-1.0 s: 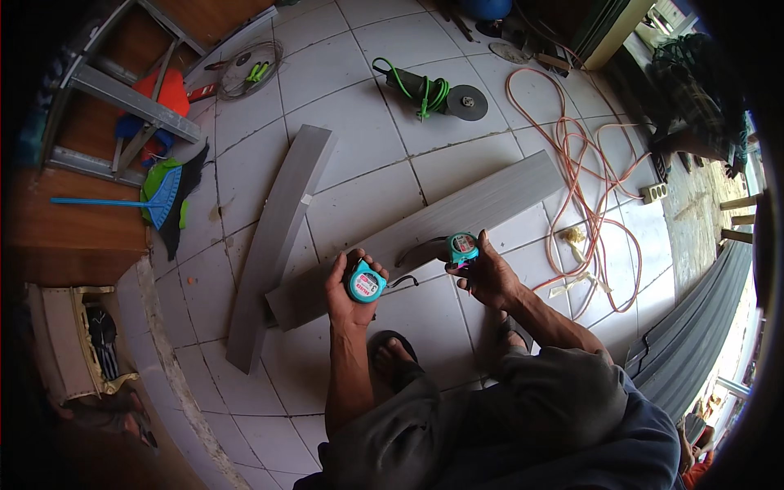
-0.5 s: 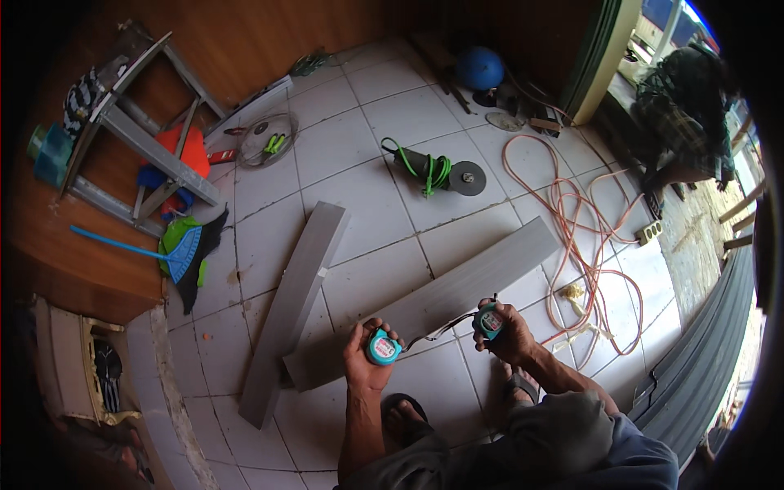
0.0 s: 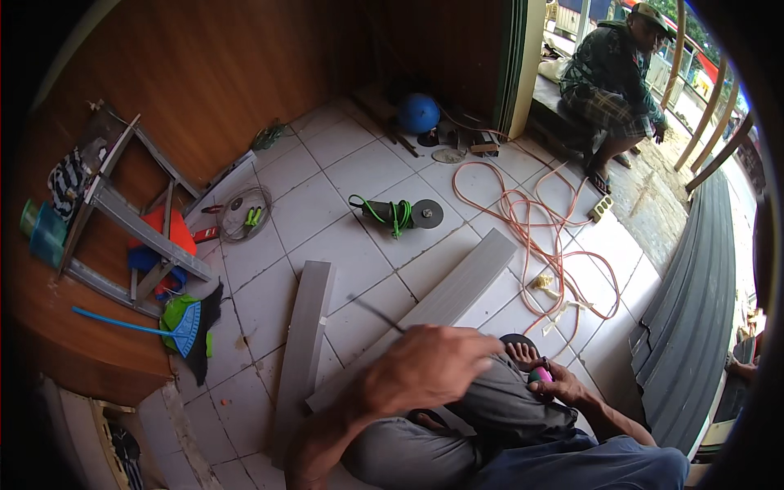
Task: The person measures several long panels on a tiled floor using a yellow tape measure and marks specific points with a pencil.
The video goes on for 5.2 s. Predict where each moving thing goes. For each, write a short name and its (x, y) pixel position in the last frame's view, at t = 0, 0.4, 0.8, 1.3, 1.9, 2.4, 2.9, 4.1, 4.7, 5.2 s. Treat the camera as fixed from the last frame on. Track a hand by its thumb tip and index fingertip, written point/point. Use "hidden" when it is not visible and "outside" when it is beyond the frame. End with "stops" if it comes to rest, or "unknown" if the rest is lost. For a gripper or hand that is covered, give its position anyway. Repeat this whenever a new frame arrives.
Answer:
teal and pink tape measure: (540, 377) (554, 391) (527, 401) (532, 420) hidden hidden hidden hidden hidden hidden
long grey panel with white sticker: (301, 349) (301, 349) (301, 349) (301, 349) (301, 349) (301, 349) (301, 349) (287, 308) (456, 285) (447, 293)
left hand: (488, 359)/(496, 346) (518, 418)/(529, 409) (505, 430)/(510, 425) (508, 420)/(509, 413) (515, 427)/(517, 423) (516, 427)/(519, 418) (523, 423)/(529, 404) (292, 367)/(261, 342) (427, 340)/(400, 297) (314, 346)/(307, 348)
right hand: (532, 383)/(529, 371) (553, 384)/(545, 382) (533, 393)/(515, 392) (536, 429)/(527, 403) (513, 414)/(510, 395) (519, 414)/(512, 394) (518, 389)/(512, 365) (505, 334)/(496, 321) (517, 297)/(515, 289) (449, 217)/(448, 208)

